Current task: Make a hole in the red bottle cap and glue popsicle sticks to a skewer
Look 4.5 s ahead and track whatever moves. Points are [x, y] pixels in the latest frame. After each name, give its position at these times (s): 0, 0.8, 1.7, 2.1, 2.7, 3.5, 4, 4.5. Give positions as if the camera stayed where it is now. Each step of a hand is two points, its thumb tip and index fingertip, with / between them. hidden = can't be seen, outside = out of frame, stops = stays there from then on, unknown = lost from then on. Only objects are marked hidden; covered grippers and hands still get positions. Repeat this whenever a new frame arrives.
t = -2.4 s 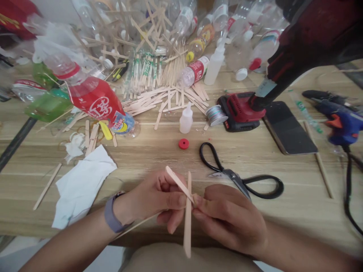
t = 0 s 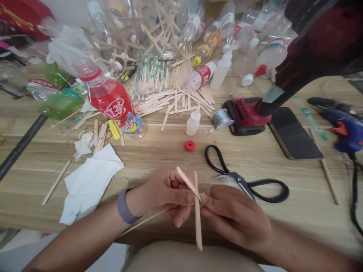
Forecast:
skewer with crossed popsicle sticks: [197, 196] [196, 188] stops
left hand: [200, 196]/[191, 204] [198, 187]/[189, 199] stops
right hand: [205, 209]/[199, 207] [206, 203]/[198, 196] stops

